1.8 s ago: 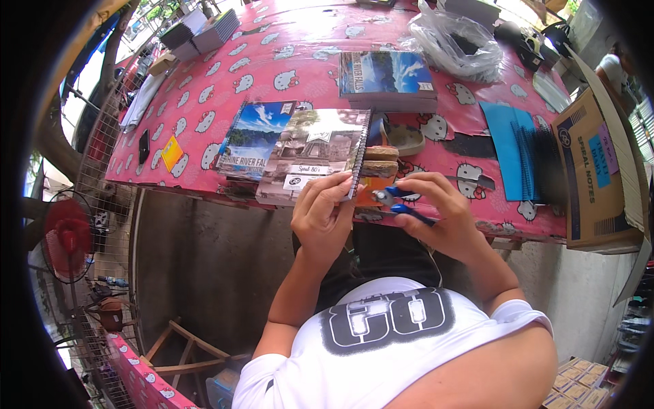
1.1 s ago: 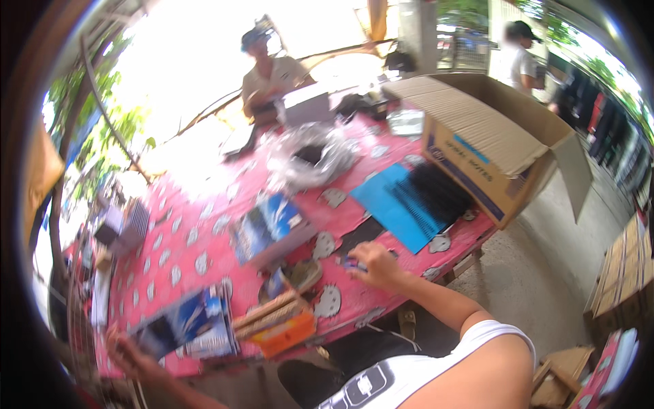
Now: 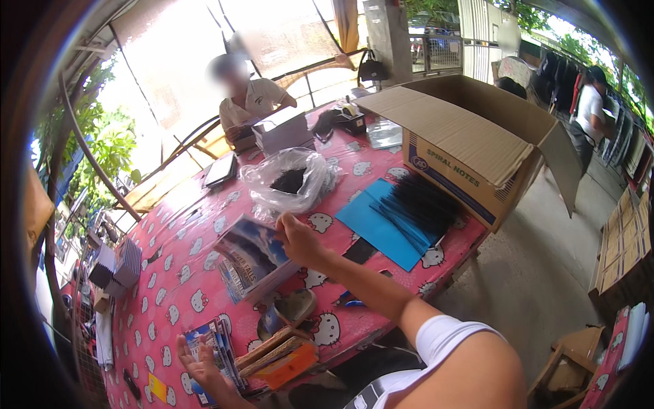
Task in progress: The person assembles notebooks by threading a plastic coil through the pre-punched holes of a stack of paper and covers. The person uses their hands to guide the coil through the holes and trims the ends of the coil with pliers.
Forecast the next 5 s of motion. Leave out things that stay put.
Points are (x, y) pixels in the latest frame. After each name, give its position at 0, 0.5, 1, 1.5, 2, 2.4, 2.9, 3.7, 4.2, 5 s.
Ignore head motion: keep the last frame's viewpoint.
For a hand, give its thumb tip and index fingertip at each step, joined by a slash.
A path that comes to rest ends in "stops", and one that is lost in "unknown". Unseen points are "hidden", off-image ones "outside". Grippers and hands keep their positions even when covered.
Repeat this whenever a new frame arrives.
spiral notebook with blue waterfall cover: (250, 251) (266, 335) (267, 348) (268, 349) (269, 340) (270, 341) (272, 339) (265, 357) stops
black plastic spiral coil: hidden hidden hidden hidden hidden (372, 200) (362, 229) (330, 314) (345, 297) hidden
left hand: (201, 346)/(179, 336) (232, 362)/(217, 349) (229, 368)/(219, 361) (257, 368)/(223, 364) (216, 360)/(210, 346) (232, 358)/(197, 359) (287, 332)/(280, 326) (307, 342)/(295, 340) (299, 330)/(290, 328) (296, 342)/(295, 342)
right hand: (280, 239)/(282, 230) (311, 317)/(303, 309) (306, 323)/(294, 322) (307, 356)/(297, 320) (378, 211)/(383, 201) (365, 210)/(365, 204) (307, 317)/(296, 307) (324, 331)/(310, 331) (312, 320)/(305, 313) (313, 338)/(303, 332)

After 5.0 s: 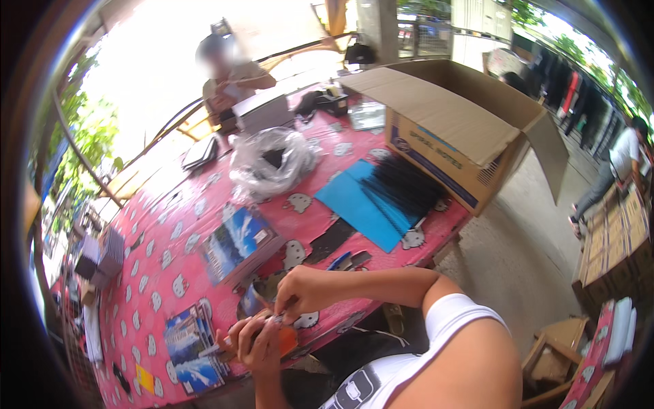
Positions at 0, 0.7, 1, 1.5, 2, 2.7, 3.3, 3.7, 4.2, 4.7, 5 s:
slide sandal with blue strap: (261, 293) (261, 293) (261, 293) (261, 293) (261, 293) (261, 293) (261, 293) (256, 279) (270, 273) (249, 272) (253, 278)
black plastic spiral coil: hidden hidden (307, 289) (300, 290) (299, 287) (309, 293) (308, 299) (306, 290) (292, 294) (270, 302) (272, 303)
left hand: (275, 325)/(274, 325) (266, 313)/(255, 308) (275, 316)/(264, 311) (275, 314)/(266, 314) (274, 309)/(264, 306) (286, 312)/(272, 311) (279, 329)/(267, 327) (269, 324)/(251, 318) (270, 319)/(256, 317) (258, 322)/(240, 323) (251, 325)/(231, 325)
right hand: (292, 321)/(281, 314) (283, 306)/(269, 292) (289, 303)/(277, 293) (290, 299)/(272, 293) (290, 298)/(278, 293) (299, 300)/(282, 297) (274, 305)/(271, 294) (278, 274)/(274, 265) (288, 275)/(273, 266) (272, 285)/(257, 277) (266, 289)/(252, 280)

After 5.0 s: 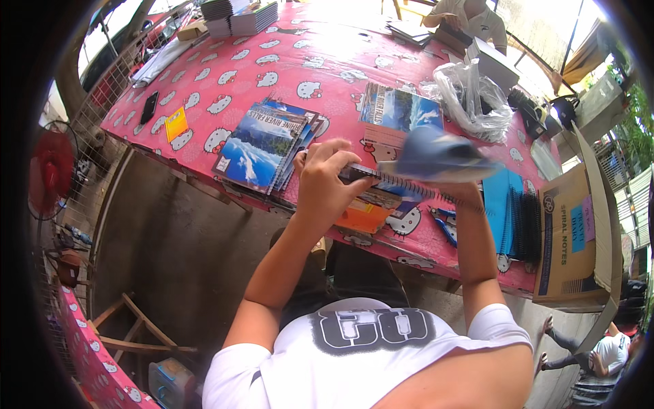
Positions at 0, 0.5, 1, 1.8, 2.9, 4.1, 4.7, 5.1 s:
spiral notebook with blue waterfall cover: (363, 182) (376, 183) (380, 181) (377, 188) (387, 186) (382, 179) (373, 183) (365, 181)
slide sandal with blue strap: (439, 158) (421, 141) (376, 160) (376, 160) (406, 147) (385, 161) stops
black plastic spiral coil: (414, 188) (413, 182) (409, 176) (401, 186) (405, 178) (411, 173) (383, 177) (366, 174)
left hand: (371, 182)/(355, 163) (357, 171)/(335, 154) (357, 173)/(348, 156) (359, 185)/(351, 170) (361, 177)/(350, 160) (360, 173)/(354, 162) (365, 182)/(359, 167) (357, 181)/(348, 164)
right hand: (409, 172)/(405, 155) (394, 168)/(386, 140) (473, 147)/(476, 125) (374, 210)/(422, 133) (403, 167)/(397, 148) (358, 228)/(390, 169) (376, 207)/(380, 175) (360, 207)/(374, 181)

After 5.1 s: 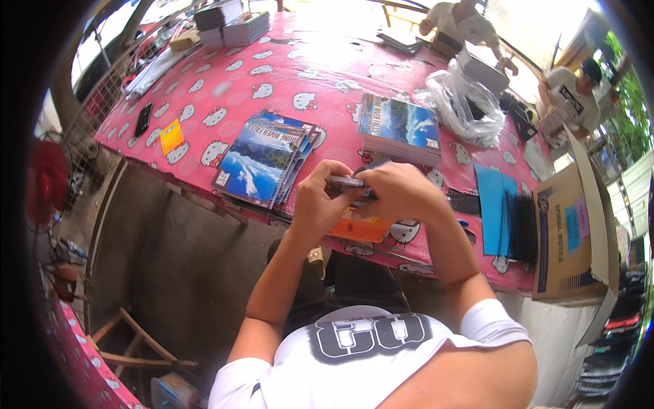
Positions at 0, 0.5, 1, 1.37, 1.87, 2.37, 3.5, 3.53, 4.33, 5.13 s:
spiral notebook with blue waterfall cover: (363, 191) (390, 194) (403, 192) (400, 193) (388, 195) (400, 197) (391, 165) (385, 153) (356, 189) (254, 155)
blue-handled pliers: (462, 225) (462, 225) (462, 225) (462, 225) (462, 225) (462, 225) (462, 225) (462, 225) (413, 252) (471, 225)
black plastic spiral coil: (363, 185) (398, 189) (434, 194) (431, 196) (410, 188) (428, 191) (421, 136) (410, 120) (405, 202) (233, 144)
left hand: (355, 192)/(345, 175) (318, 185)/(311, 169) (300, 185)/(302, 169) (297, 178)/(299, 163) (294, 173)/(294, 160) (292, 165)/(294, 157) (218, 140)/(216, 132) (187, 140)/(185, 132) (371, 235)/(380, 225) (206, 170)/(203, 176)
right hand: (360, 217)/(371, 191) (332, 210)/(341, 195) (324, 204)/(328, 188) (316, 198)/(323, 185) (407, 189)/(415, 169) (425, 200)/(427, 189) (430, 216)/(450, 188) (430, 221)/(451, 192) (403, 270)/(412, 240) (435, 170)/(448, 157)

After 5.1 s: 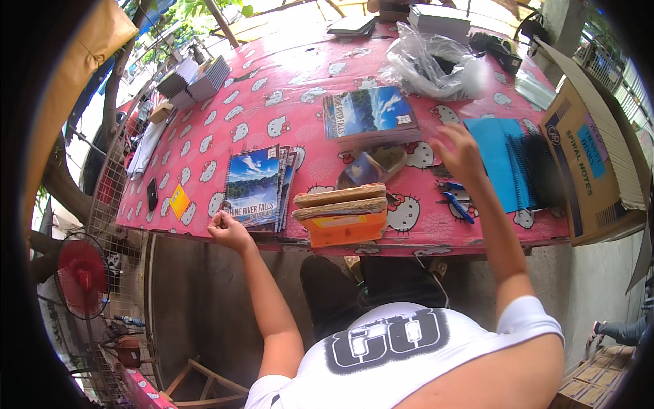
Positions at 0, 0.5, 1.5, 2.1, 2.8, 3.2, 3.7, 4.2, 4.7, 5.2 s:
spiral notebook with blue waterfall cover: (252, 186) (264, 173) stops
spiral notebook with blue waterfall cover: (368, 111) (400, 101) (348, 184) (349, 187) (346, 203) (348, 208) (353, 193) (356, 198) (346, 196) (352, 198)
black plastic spiral coil: (227, 184) (238, 174) stops
black plastic spiral coil: hidden hidden hidden (511, 138) (450, 196) (457, 195) (451, 189) hidden hidden hidden
left hand: (220, 210)/(219, 216) (236, 175)/(220, 170) (312, 195)/(286, 165) (301, 193)/(255, 173) (392, 215)/(394, 204) (393, 228)/(395, 216) (397, 195)/(393, 188) (384, 198)/(383, 199) (378, 197)/(379, 196) (374, 201)/(375, 196)
right hand: (430, 145)/(441, 127) (432, 112)/(437, 98) (396, 203)/(399, 180) (504, 142)/(513, 140) (429, 210)/(417, 194) (426, 218)/(413, 209) (423, 186)/(421, 174) (403, 195)/(405, 183) (391, 197)/(399, 183) (388, 200)/(389, 189)

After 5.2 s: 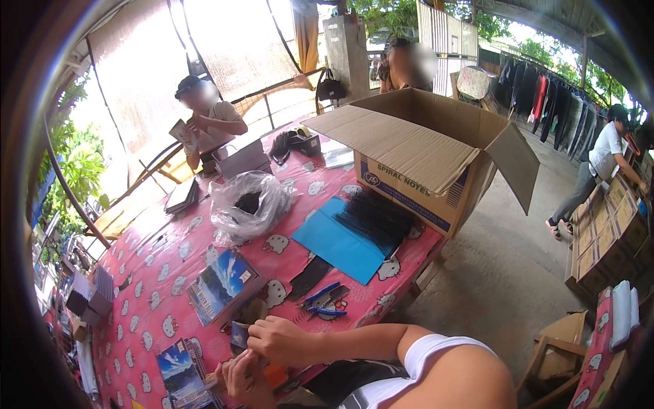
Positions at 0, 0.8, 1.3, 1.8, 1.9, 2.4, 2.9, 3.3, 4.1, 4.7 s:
spiral notebook with blue waterfall cover: (240, 366) (253, 360) (250, 354) (245, 364) (245, 365) (241, 362) (243, 360) (242, 360) (211, 373) (213, 378)
blue-handled pliers: (322, 302) (322, 302) (322, 302) (322, 302) (322, 302) (322, 302) (322, 302) (322, 302) (304, 324) (269, 385)
slide sandal with blue strap: (246, 325) (238, 324) (236, 321) (235, 323) (244, 314) (223, 330) (208, 347) (236, 320) (251, 332) (251, 332)
black plastic spiral coil: hidden hidden hidden (269, 332) (270, 336) (254, 342) (243, 350) (239, 351) (232, 360) (235, 362)
left hand: (254, 359)/(249, 357) (253, 363)/(238, 358) (242, 357)/(222, 350) (237, 368)/(218, 367) (233, 367)/(215, 367) (227, 369)/(206, 371) (216, 381)/(196, 374) (211, 380)/(199, 374) (259, 386)/(247, 390) (256, 388)/(246, 388)
right hand: (261, 353)/(256, 346) (256, 323)/(246, 308) (256, 319)/(239, 304) (252, 330)/(230, 317) (252, 337)/(229, 323) (233, 345)/(209, 336) (225, 351)/(207, 344) (261, 320)/(250, 309) (310, 334)/(295, 318) (285, 388)/(265, 375)

